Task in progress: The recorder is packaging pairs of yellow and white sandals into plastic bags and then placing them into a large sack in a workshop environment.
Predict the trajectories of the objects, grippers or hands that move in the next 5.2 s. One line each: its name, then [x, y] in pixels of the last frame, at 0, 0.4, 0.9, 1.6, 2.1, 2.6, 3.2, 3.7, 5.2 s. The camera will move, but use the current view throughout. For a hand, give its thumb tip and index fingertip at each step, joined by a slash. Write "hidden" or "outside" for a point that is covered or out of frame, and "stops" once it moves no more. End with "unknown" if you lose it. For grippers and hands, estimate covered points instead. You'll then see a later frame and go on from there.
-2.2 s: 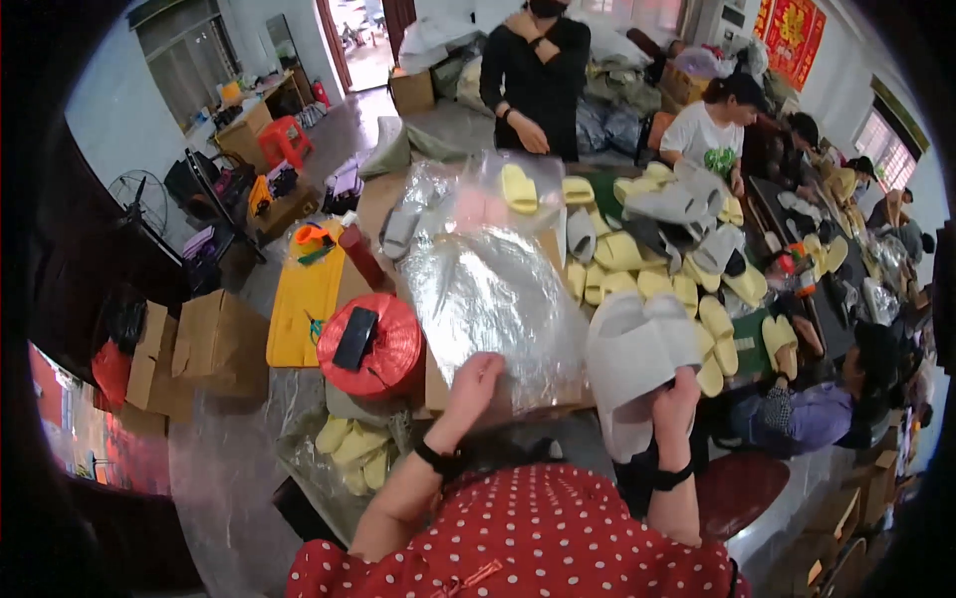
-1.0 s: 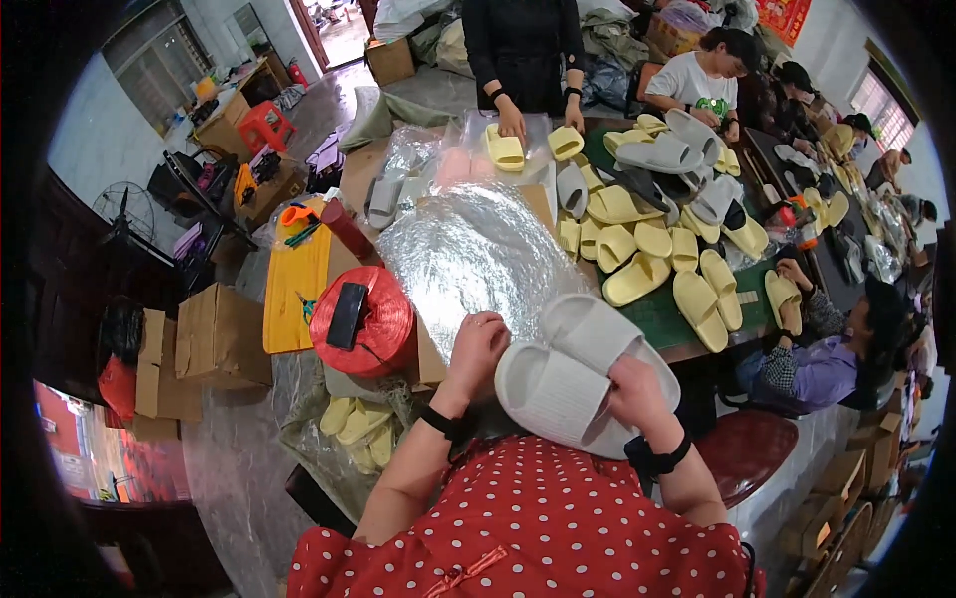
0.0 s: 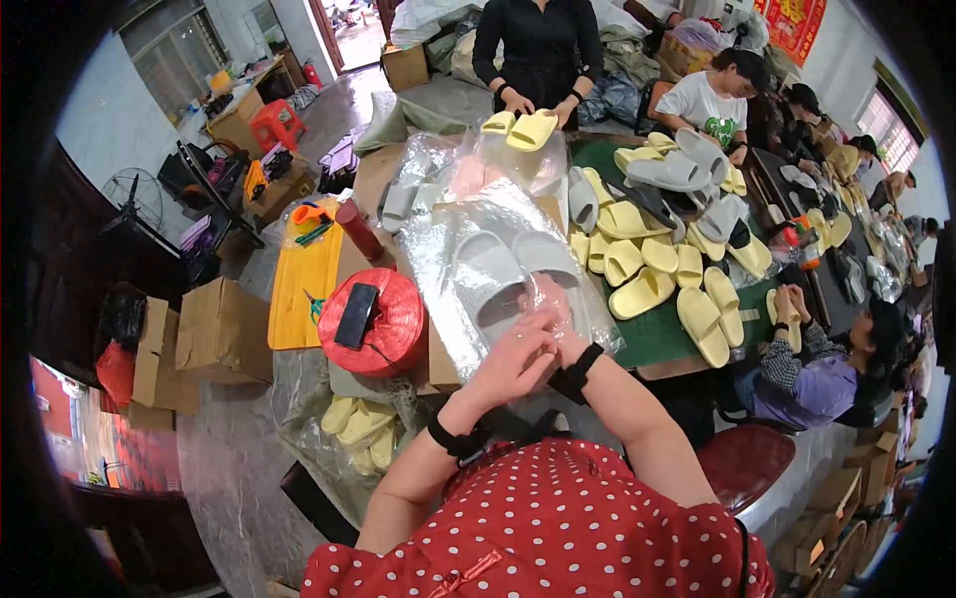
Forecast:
pair of white sandals: [515, 280] [495, 281] [495, 283] [500, 296] [501, 295] [501, 298] [499, 279] [499, 291] [496, 281]
clear plastic bag: [505, 277] [492, 278] [498, 280] [496, 294] [499, 294] [500, 295] [502, 279] [500, 286] [503, 298]
left hand: [553, 357]/[553, 347] [519, 357]/[520, 315] [568, 395]/[572, 344] outside outside [677, 596]/[705, 564] [546, 370]/[532, 322] [483, 359]/[444, 330] [458, 362]/[432, 328]
right hand: [520, 294]/[525, 293] [534, 351]/[533, 312] [541, 345]/[533, 319] [535, 345]/[531, 319] [537, 345]/[534, 318] [535, 344]/[532, 317] [536, 346]/[530, 320] [523, 371]/[524, 315] [582, 335]/[585, 328]

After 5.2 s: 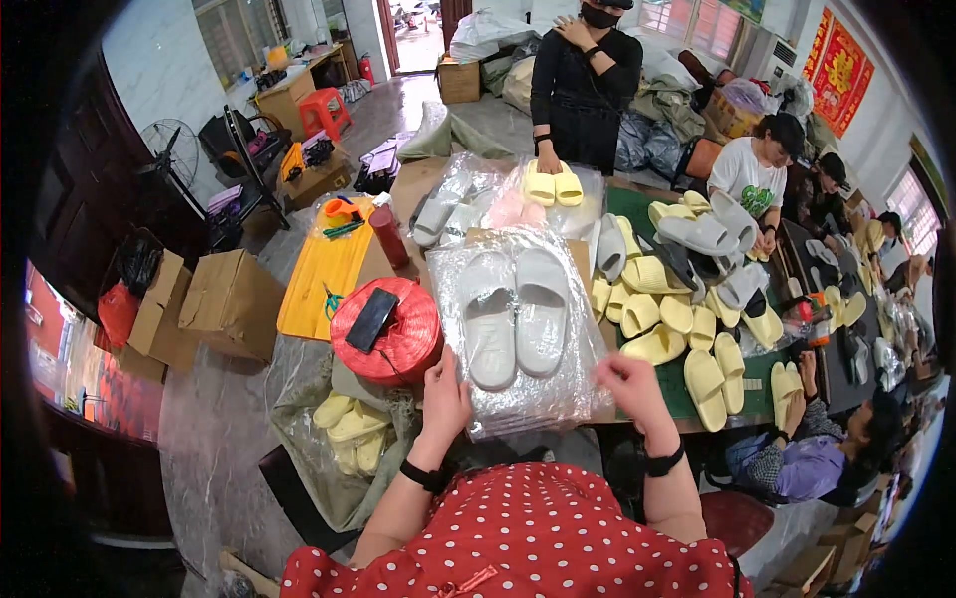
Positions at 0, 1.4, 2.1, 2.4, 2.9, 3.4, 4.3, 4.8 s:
pair of white sandals: [515, 314] [517, 318] [521, 319] [520, 319] [522, 316] [524, 315] [548, 318] [541, 327]
clear plastic bag: [520, 332] [523, 338] [523, 333] [519, 334] [520, 331] [522, 330] [545, 328] [541, 332]
left hand: [464, 386]/[444, 348] [446, 399]/[449, 389] [463, 406]/[461, 405] [459, 394]/[455, 403] [465, 381]/[451, 378] [490, 365]/[473, 350] [490, 368]/[494, 355] [493, 372]/[473, 342]
right hand: [590, 382]/[594, 374] [606, 375]/[605, 357] [606, 367]/[609, 368] [593, 358]/[605, 363] [538, 366]/[552, 352] [538, 366]/[554, 352] [579, 344]/[616, 320] [576, 343]/[571, 331]

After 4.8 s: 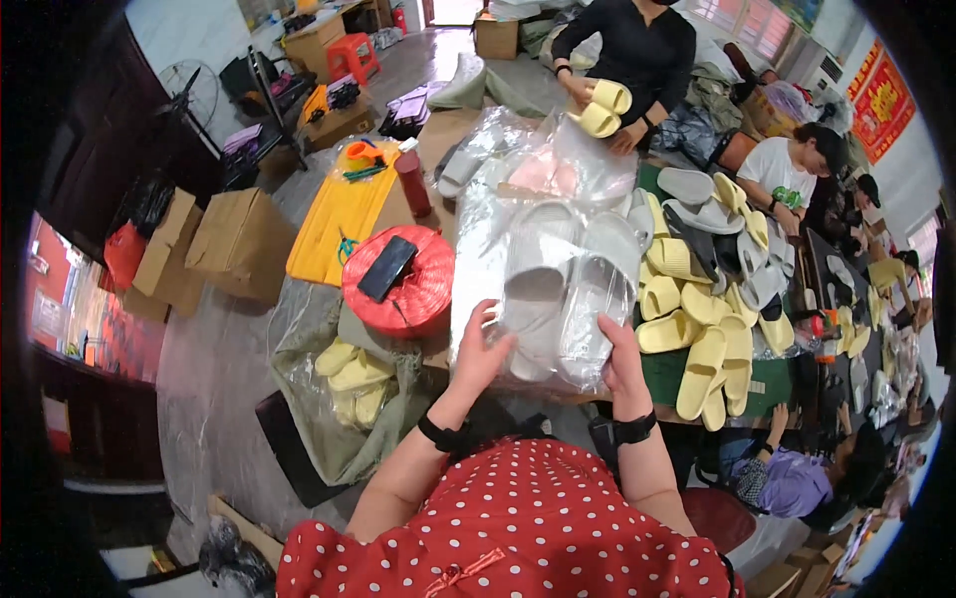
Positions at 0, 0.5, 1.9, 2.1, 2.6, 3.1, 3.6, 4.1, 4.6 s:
pair of white sandals: [565, 293] [550, 278] [341, 412] stops
clear plastic bag: [565, 299] [548, 290] [340, 415] stops
pair of yellow sandals: [715, 366] [715, 366] [724, 358] [718, 364] [723, 351] [760, 300] [566, 250] [553, 258] [537, 280]
left hand: [509, 334]/[492, 300] [520, 353]/[474, 309] [507, 349]/[504, 315] [513, 358]/[507, 324] [514, 359]/[507, 325] [521, 357]/[512, 322] [527, 356]/[517, 320] [531, 355]/[523, 318] [530, 378]/[523, 345]
right hand: [600, 316]/[594, 301] [570, 326]/[577, 301] [689, 363]/[712, 362] [695, 376]/[720, 374] [737, 364]/[736, 358] [779, 322]/[750, 287] [600, 239]/[580, 238] [555, 247]/[554, 259] [543, 276]/[563, 255]

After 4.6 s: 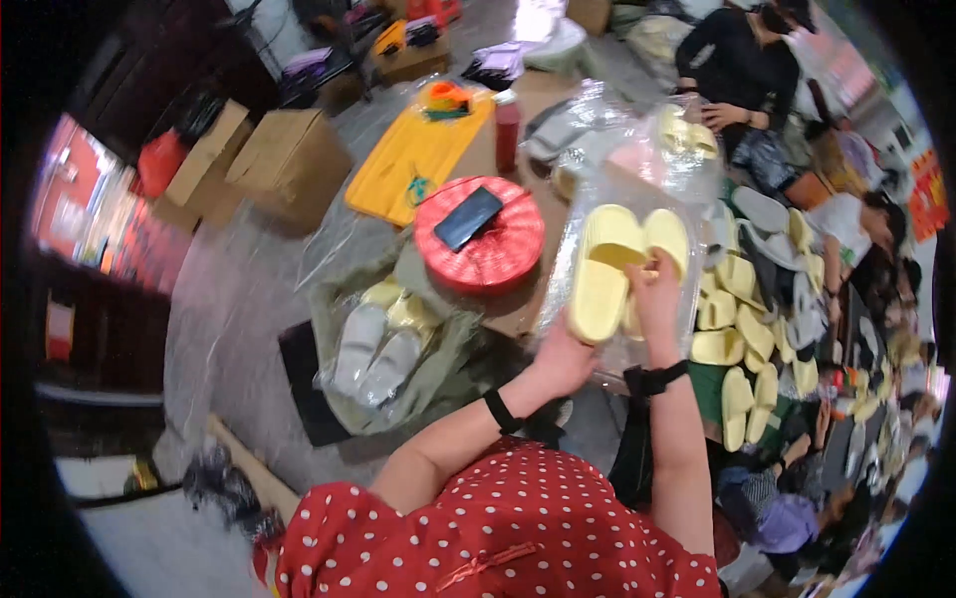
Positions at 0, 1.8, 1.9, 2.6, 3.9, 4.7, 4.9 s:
large green woven sack: [391, 351] [378, 348] [375, 346] [371, 356] [404, 350] [364, 338] [368, 344]
left hand: [597, 364]/[596, 329] [321, 351]/[333, 346] [319, 354]/[329, 346] [292, 364]/[306, 352] [385, 351]/[368, 337] [277, 304]/[279, 290] [289, 295]/[302, 296]
right hand: [631, 266]/[652, 250] [464, 383]/[463, 375] [471, 384]/[467, 378] [478, 406]/[473, 397] [372, 452]/[377, 454] [370, 444]/[372, 443] [361, 452]/[358, 454]

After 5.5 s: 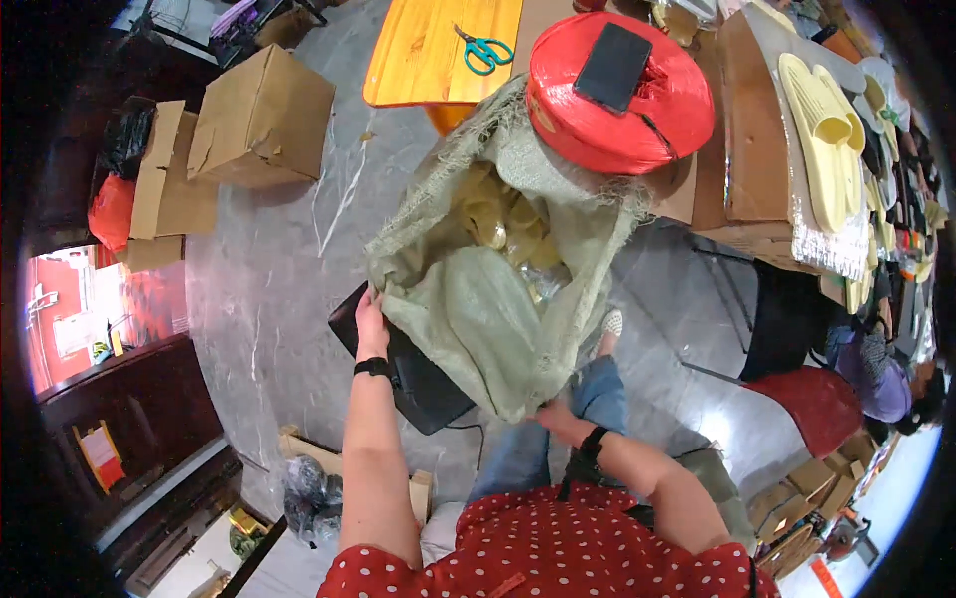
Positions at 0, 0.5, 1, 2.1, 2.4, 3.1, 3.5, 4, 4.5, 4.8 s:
large green woven sack: [500, 269] [487, 272] [492, 273] [503, 288] [498, 276] [483, 255] [500, 269] [557, 271] stops
left hand: [374, 288]/[376, 280] [322, 237]/[341, 227] [333, 279]/[332, 281] [481, 391]/[487, 392] [460, 388]/[455, 390] [341, 187]/[329, 184] [392, 232]/[374, 217] [506, 344]/[479, 302] [795, 306]/[805, 257] [800, 253]/[811, 196]
right hand: [516, 414]/[518, 397] [542, 426]/[536, 419] [570, 364]/[587, 350] [530, 469]/[510, 445] [553, 425]/[539, 412] [524, 431]/[509, 408] [528, 426]/[513, 399] [640, 388]/[635, 365] [757, 384]/[760, 363] [782, 367]/[785, 347]

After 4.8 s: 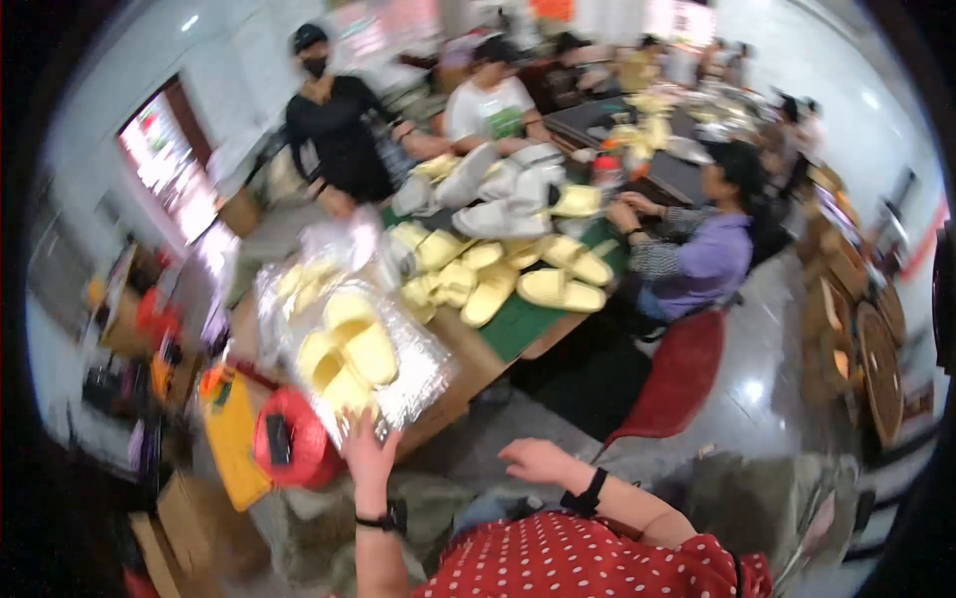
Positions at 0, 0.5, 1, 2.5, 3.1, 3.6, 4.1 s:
left hand: [401, 434]/[368, 407] [397, 430]/[364, 407] [645, 445]/[635, 419] [817, 255]/[810, 247] [810, 213]/[804, 209] [799, 214]/[792, 211] [800, 206]/[793, 204]
right hand: [512, 469]/[505, 455] [539, 474]/[538, 457] [669, 481]/[671, 465] [823, 282]/[820, 280] [807, 196]/[804, 195] [758, 166]/[753, 170] [736, 161]/[733, 172]

